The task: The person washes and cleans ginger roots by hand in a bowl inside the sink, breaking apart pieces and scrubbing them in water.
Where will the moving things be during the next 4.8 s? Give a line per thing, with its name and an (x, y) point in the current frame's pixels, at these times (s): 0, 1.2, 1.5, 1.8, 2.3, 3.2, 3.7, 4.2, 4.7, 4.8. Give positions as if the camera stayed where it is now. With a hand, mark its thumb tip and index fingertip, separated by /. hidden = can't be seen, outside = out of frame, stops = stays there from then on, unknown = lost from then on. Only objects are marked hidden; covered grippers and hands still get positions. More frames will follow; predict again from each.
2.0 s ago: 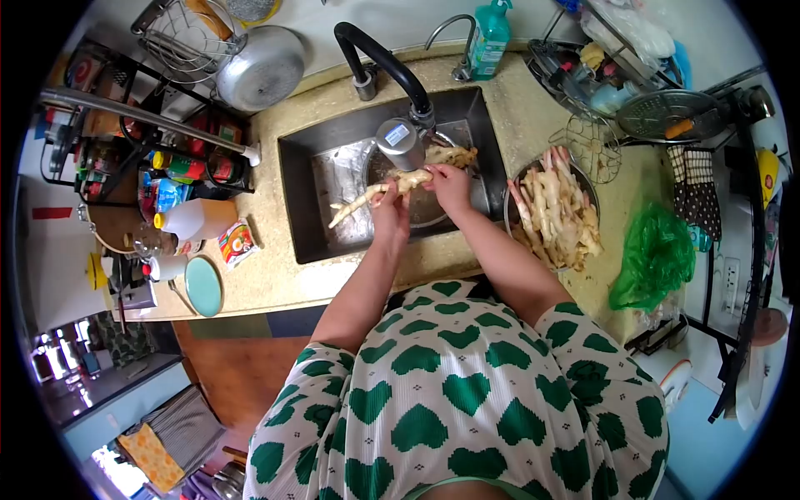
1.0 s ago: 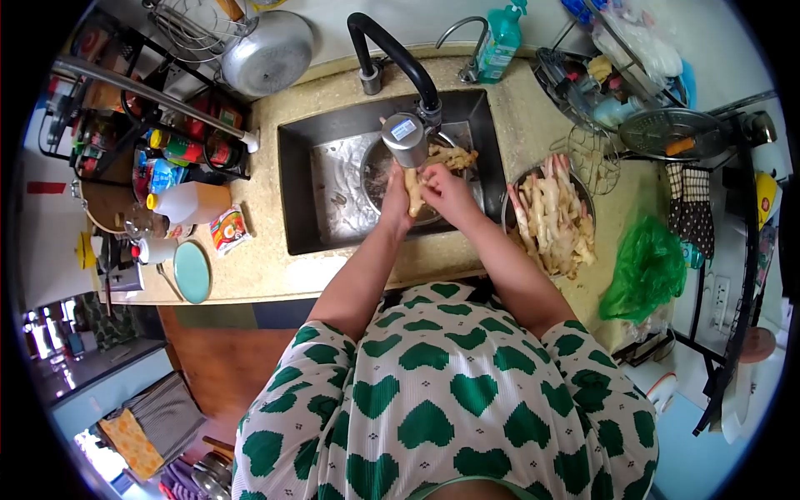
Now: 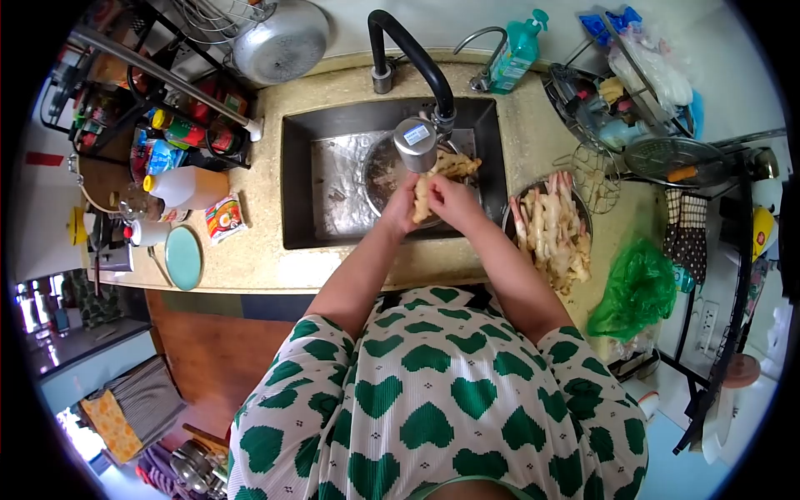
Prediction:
long branched ginger root: (422, 192) (423, 186) (425, 188) (420, 192) (410, 203) (413, 193) (392, 164) (395, 171) stops
left hand: (416, 171)/(436, 177) (413, 170)/(429, 169) (415, 172)/(427, 176) (411, 175)/(427, 185) (422, 187)/(427, 193) (406, 173)/(421, 176) (379, 167)/(397, 164) (382, 172)/(401, 167) stops
right hand: (427, 197)/(435, 187) (438, 186)/(435, 185) (434, 186)/(440, 174) (430, 181)/(430, 169) (428, 189)/(420, 182) (416, 203)/(420, 195) (421, 189)/(422, 191) (424, 188)/(424, 183) stops

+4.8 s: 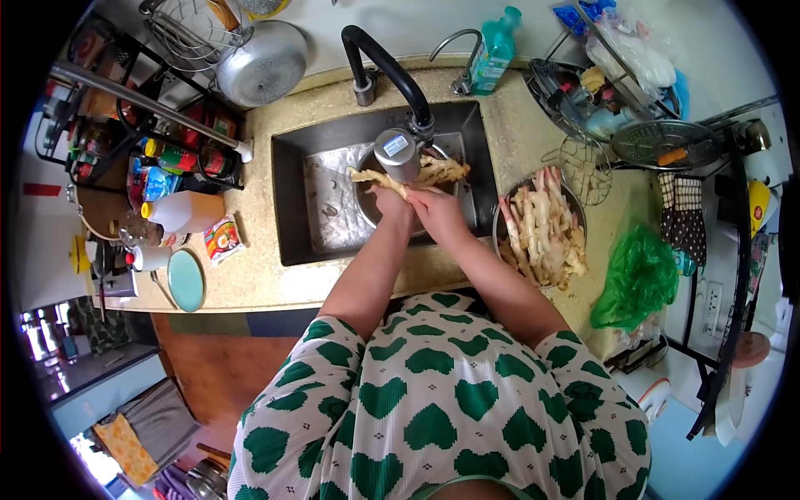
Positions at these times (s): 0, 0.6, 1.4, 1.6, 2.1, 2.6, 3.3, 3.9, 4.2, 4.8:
long branched ginger root: (384, 180) (387, 180) (390, 187) (396, 205) (405, 193) (435, 170) (434, 169) (418, 198) (422, 208) (387, 226)
left hand: (372, 184)/(390, 176) (374, 180)/(392, 174) (379, 191)/(394, 191) (381, 194)/(399, 196) (402, 201)/(409, 200) (411, 187)/(416, 187) (418, 194)/(419, 196) (394, 185)/(404, 187) (424, 210)/(428, 207) (375, 242)/(389, 223)
right hand: (414, 198)/(412, 189) (418, 189)/(414, 180) (412, 196)/(411, 188) (405, 202)/(401, 196) (407, 196)/(405, 197) (427, 190)/(430, 192) (427, 187)/(432, 191) (419, 199)/(420, 191) (421, 193)/(420, 194) (410, 176)/(402, 176)

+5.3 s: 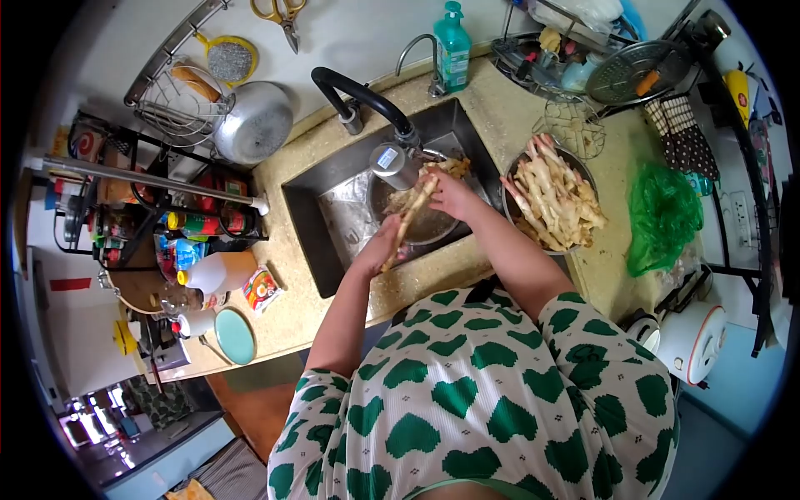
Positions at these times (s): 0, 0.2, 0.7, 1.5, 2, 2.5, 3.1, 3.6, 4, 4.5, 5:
long branched ginger root: (410, 215) (424, 195) (438, 185) (428, 201) (431, 197) (429, 199) (427, 190) (431, 201) (430, 194) (429, 193) (423, 199)
left hand: (402, 221)/(407, 218) (417, 211)/(411, 193) (415, 187)/(423, 191) (418, 198)/(422, 198) (424, 200)/(422, 195) (417, 198)/(423, 196) (423, 200)/(416, 197) (420, 203)/(421, 204) (423, 203)/(423, 201) (421, 199)/(426, 200) (416, 190)/(421, 196)
right hand: (430, 172)/(424, 174) (446, 165)/(444, 162) (464, 153)/(461, 150) (446, 159)/(440, 156) (449, 158)/(444, 154) (450, 157)/(444, 153) (442, 155)/(441, 151) (447, 158)/(445, 154) (450, 157)/(448, 152) (450, 154)/(448, 149) (434, 169)/(431, 162)

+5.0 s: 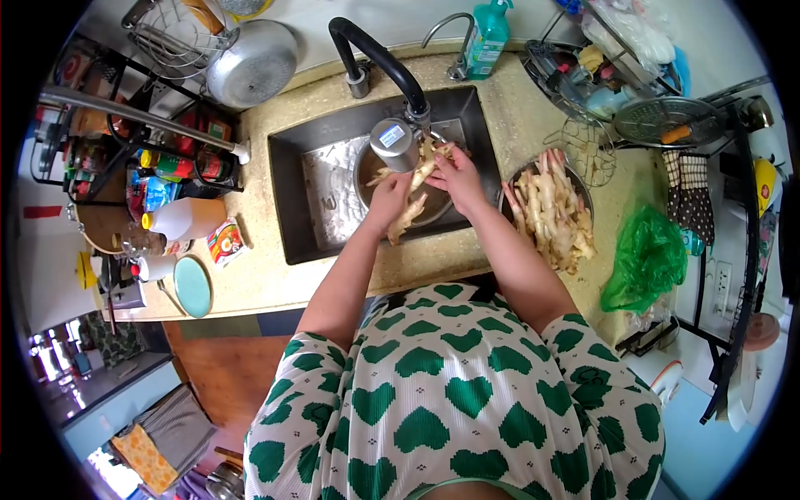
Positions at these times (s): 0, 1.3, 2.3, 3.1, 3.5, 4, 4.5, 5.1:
long branched ginger root: (416, 185) (413, 197) (431, 148) (409, 177) (409, 181) (416, 176) (427, 156) (428, 154)
left hand: (411, 174)/(414, 180) (413, 170)/(415, 177) (410, 178)/(417, 185) (389, 174)/(405, 189) (393, 181)/(406, 195) (392, 182)/(413, 191) (407, 190)/(411, 195) (420, 192)/(411, 192)
right hand: (436, 156)/(434, 148) (428, 156)/(425, 148) (423, 164)/(421, 160) (413, 181)/(417, 167) (413, 186)/(419, 172) (417, 181)/(425, 168) (423, 176)/(424, 168) (424, 190)/(430, 176)

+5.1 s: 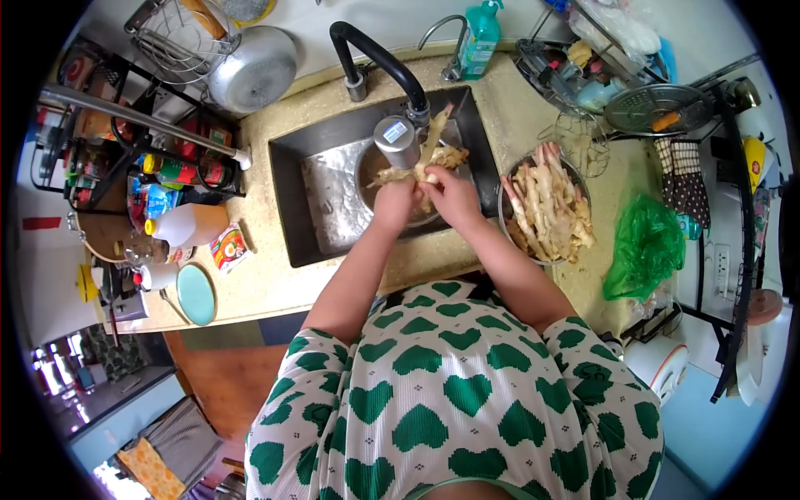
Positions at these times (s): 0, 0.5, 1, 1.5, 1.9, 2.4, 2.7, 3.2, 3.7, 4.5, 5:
long branched ginger root: (428, 152) (437, 154) (441, 154) (435, 163) (396, 198) (383, 211) (446, 185) (554, 171) (566, 191) stops
knobby ginger root: (390, 176) (390, 176) (390, 176) (390, 176) (390, 176) (390, 176) (390, 176) (403, 176) (398, 178) (403, 189) (393, 173)
knobby ginger root: (449, 156) (449, 156) (449, 156) (449, 156) (449, 156) (449, 156) (449, 156) (449, 156) (449, 156) (429, 203) (445, 173)
left hand: (422, 189)/(412, 189) (420, 181)/(423, 192) (407, 166)/(405, 177) (408, 176)/(415, 192) (380, 224)/(371, 212) (350, 245)/(343, 229) (396, 224)/(398, 204) (421, 171)/(418, 171) (407, 181)/(407, 172) (398, 188)/(408, 192) (390, 183)/(397, 191)
right hand: (426, 186)/(431, 172) (432, 172)/(438, 164) (439, 160)/(443, 159) (429, 170)/(433, 170) (409, 170)/(404, 169) (411, 174)/(403, 178) (427, 199)/(440, 179) (562, 188)/(575, 165) (444, 203)/(441, 182) (412, 185)/(414, 192) (433, 177)/(432, 183)

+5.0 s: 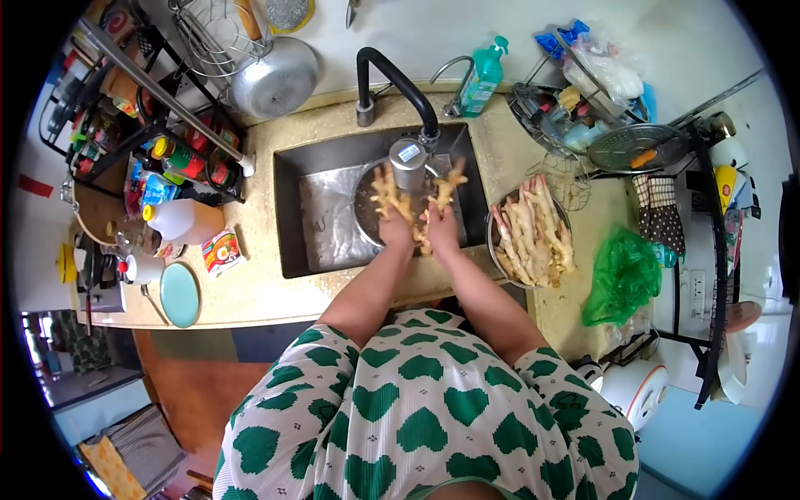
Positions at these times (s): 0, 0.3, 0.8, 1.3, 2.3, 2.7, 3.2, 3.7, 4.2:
knobby ginger root: (391, 196) (379, 206) (389, 203) (388, 199) (376, 206) (400, 218) (404, 210) stops
knobby ginger root: (441, 200) (439, 205) (408, 211) (419, 198) (423, 220) (428, 231) hidden hidden hidden
left hand: (387, 206)/(391, 216) (379, 206)/(387, 207) (393, 215)/(399, 220) (395, 212)/(406, 219) (388, 207)/(384, 212) (389, 217)/(399, 230) (397, 211)/(404, 214) (396, 215)/(397, 225) (404, 220)/(395, 209)
right hand: (430, 202)/(428, 208) (431, 201)/(429, 210) (405, 209)/(409, 214) (424, 207)/(422, 213) (420, 213)/(422, 212) (414, 208)/(425, 200) (412, 187)/(404, 193) (414, 190)/(408, 194) (414, 187)/(412, 191)

